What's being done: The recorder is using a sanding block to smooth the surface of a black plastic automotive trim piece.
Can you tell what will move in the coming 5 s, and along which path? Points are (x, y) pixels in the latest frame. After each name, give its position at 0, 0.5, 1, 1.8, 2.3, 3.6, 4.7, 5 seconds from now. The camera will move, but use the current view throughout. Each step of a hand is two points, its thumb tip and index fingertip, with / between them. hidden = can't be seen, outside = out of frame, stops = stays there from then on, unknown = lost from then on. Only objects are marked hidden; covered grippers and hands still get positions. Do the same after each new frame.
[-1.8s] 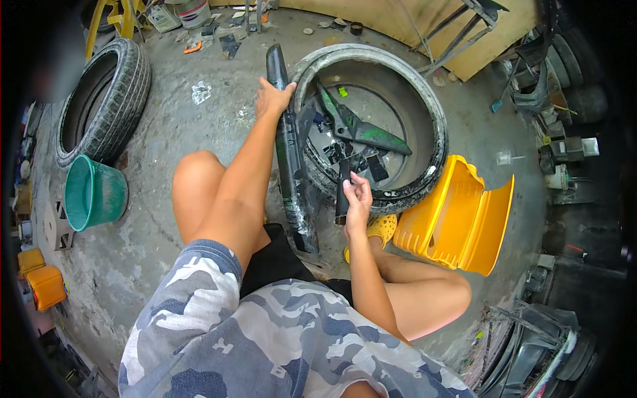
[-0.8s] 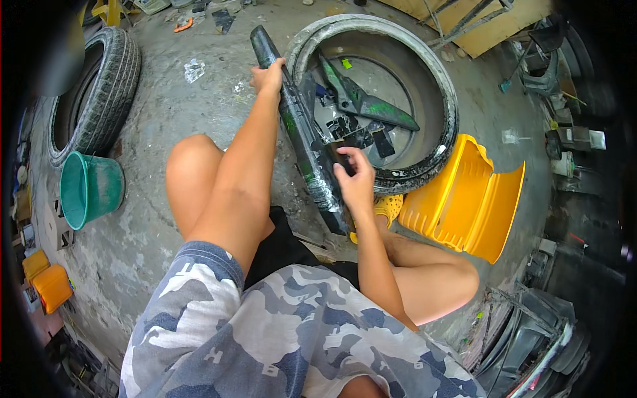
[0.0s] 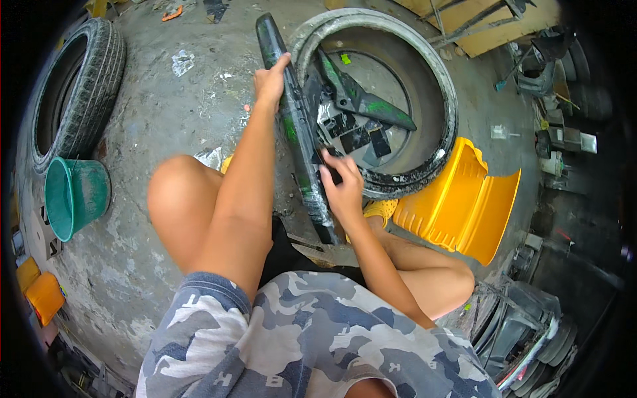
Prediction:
long black plastic trim piece: (299, 132) (301, 137) (301, 138) (297, 146) (302, 145) (302, 146) (300, 150) (295, 147)
black sanding block: (330, 167) (335, 176) (338, 153) (334, 172) (323, 118) (320, 126) (317, 103) (312, 93)
left hand: (290, 57)/(284, 73) (289, 58)/(278, 74) (297, 67)/(272, 72) (295, 74)/(264, 74) (295, 72)/(270, 72) (296, 74)/(274, 75) (297, 76)/(266, 74) (298, 75)/(272, 73)
right hand: (325, 170)/(328, 153) (325, 169)/(327, 155) (340, 150)/(346, 132) (323, 168)/(328, 157) (315, 118)/(320, 108) (316, 124)/(319, 112) (312, 110)/(315, 99) (314, 98)/(316, 89)

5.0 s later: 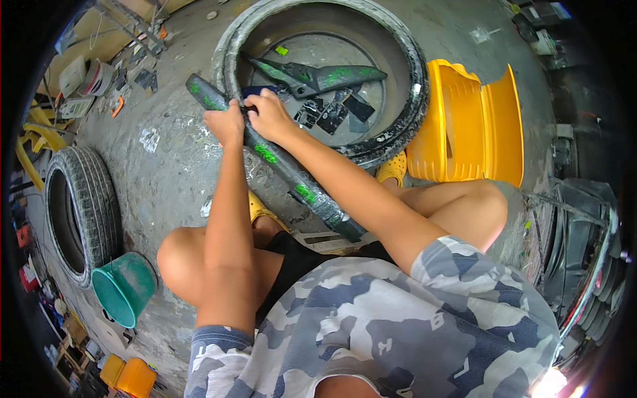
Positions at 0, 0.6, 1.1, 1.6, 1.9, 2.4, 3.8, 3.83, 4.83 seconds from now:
long black plastic trim piece: (274, 161) (264, 165) (260, 161) (261, 162) (260, 161) (274, 161) (276, 163) (278, 162) (282, 156)
black sanding block: (251, 112) (296, 105) (281, 164) (285, 167) (283, 165) (340, 107) (422, 96) (425, 97) (328, 121)
left hand: (235, 102)/(215, 113) (227, 107)/(210, 112) (216, 118)/(211, 123) (219, 118)/(215, 122) (219, 119)/(214, 122) (225, 113)/(217, 122) (227, 107)/(215, 121) (227, 105)/(214, 121) (235, 106)/(217, 120)
right hand: (256, 116)/(251, 107) (283, 106)/(284, 95) (278, 166)/(274, 153) (274, 164)/(269, 150) (270, 161)/(267, 148) (334, 97)/(334, 82) (435, 106)/(408, 85) (435, 106)/(407, 85) (291, 131)/(260, 116)

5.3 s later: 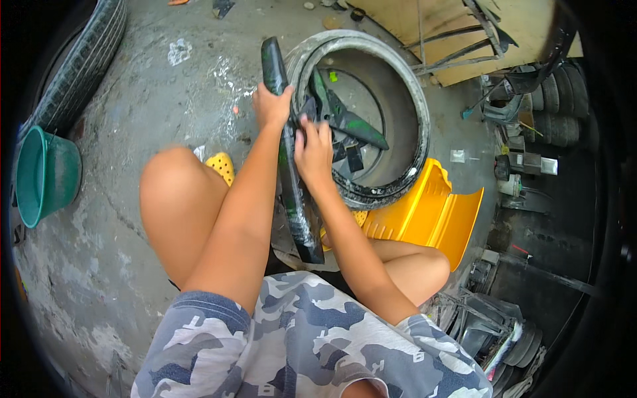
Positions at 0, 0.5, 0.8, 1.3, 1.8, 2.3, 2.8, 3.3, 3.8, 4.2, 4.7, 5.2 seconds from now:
black sanding block: (303, 137) (309, 164) (309, 166) (305, 137) (305, 143) (313, 163) (303, 125) (334, 122) (317, 172) (311, 170) (294, 118) (304, 155)
right hand: (300, 135)/(305, 117) (307, 162)/(309, 144) (305, 161)/(309, 144) (305, 136)/(308, 119) (303, 143)/(306, 125) (307, 159)/(309, 146) (304, 125)/(306, 111) (327, 116)/(334, 107) (309, 170)/(313, 156) (306, 164)/(310, 151) (300, 119)/(304, 103) (302, 153)/(304, 139)

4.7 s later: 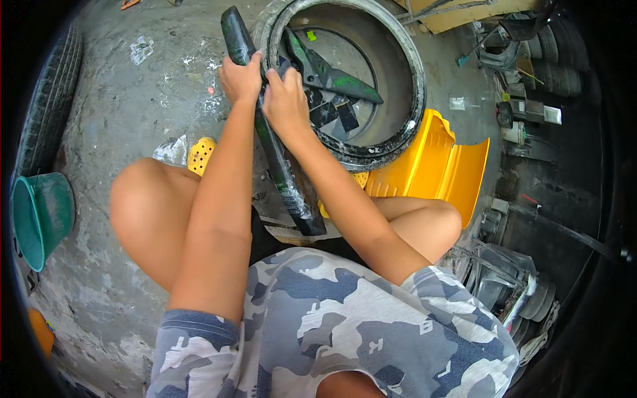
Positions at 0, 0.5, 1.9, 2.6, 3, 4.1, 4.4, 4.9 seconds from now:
long black plastic trim piece: (268, 129) (270, 128) (261, 120) (289, 70) (316, 68) (260, 116) (258, 118) (257, 134)
black sanding block: (266, 90) (283, 126) (441, 119) (466, 137) (471, 134) (414, 117) (399, 119) (385, 124)
left hand: (262, 55)/(237, 60) (257, 55)/(233, 63) (250, 51)/(229, 62) outside outside (243, 34)/(224, 46) (232, 39)/(226, 49) (221, 58)/(207, 73)
right hand: (272, 89)/(273, 71) (281, 124)/(280, 109) (442, 100)/(446, 91) (483, 120)/(487, 111) (480, 113)/(489, 110) (411, 107)/(412, 95) (392, 110)/(397, 90) (378, 110)/(372, 98)

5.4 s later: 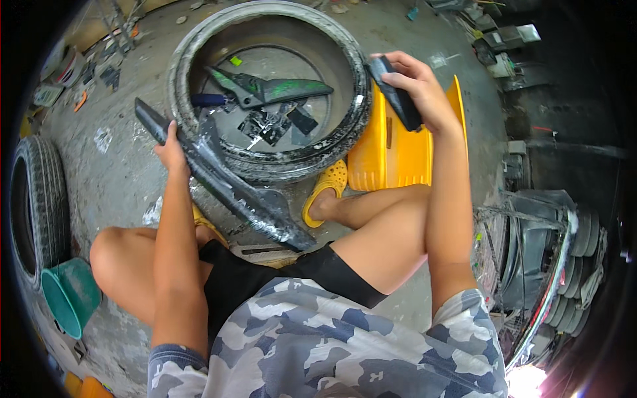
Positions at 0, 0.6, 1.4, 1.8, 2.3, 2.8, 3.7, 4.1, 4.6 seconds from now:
long black plastic trim piece: (219, 179) (214, 178) (222, 163) (235, 163) (229, 167) (228, 166) (223, 166) (223, 167) (218, 170)
black sanding block: (395, 94) (396, 167) (438, 110) (274, 141) (240, 169) (231, 156) (232, 163) (227, 158) (233, 170)
left hand: (174, 122)/(168, 136) (170, 128)/(163, 139) (181, 116)/(167, 131) (189, 109)/(171, 127) (188, 113)/(168, 132) (188, 110)/(170, 130) (185, 115)/(168, 133) (183, 115)/(170, 131) (175, 116)/(168, 134)
right hand: (382, 76)/(374, 62) (376, 156)/(374, 150) (432, 93)/(430, 91) (261, 136)/(262, 119) (232, 171)/(229, 157) (225, 158)/(221, 144) (223, 167)/(219, 151) (219, 161)/(215, 145) (224, 170)/(220, 153)

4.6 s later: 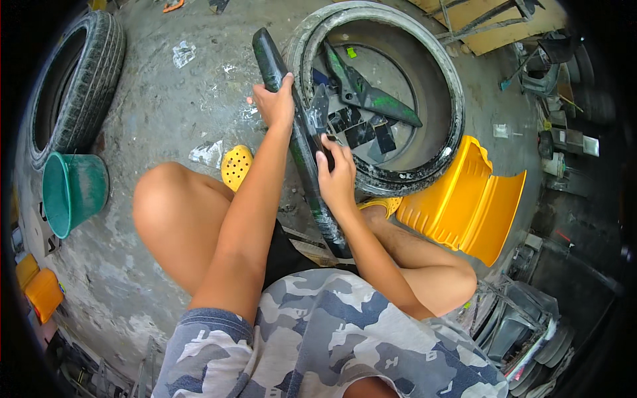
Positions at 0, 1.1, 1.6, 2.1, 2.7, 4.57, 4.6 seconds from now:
black sanding block: (327, 157) (324, 130) (328, 143) (334, 181) (335, 187) (335, 150) (333, 143)
left hand: (290, 74)/(269, 86) (299, 73)/(275, 84) (303, 77)/(276, 86) (298, 77)/(267, 84) stops
right hand: (320, 153)/(323, 135) (320, 131)/(323, 115) (319, 141)/(321, 126) (328, 179)/(328, 163) (327, 182)/(327, 168) (330, 148)/(327, 127) (331, 150)/(327, 130)

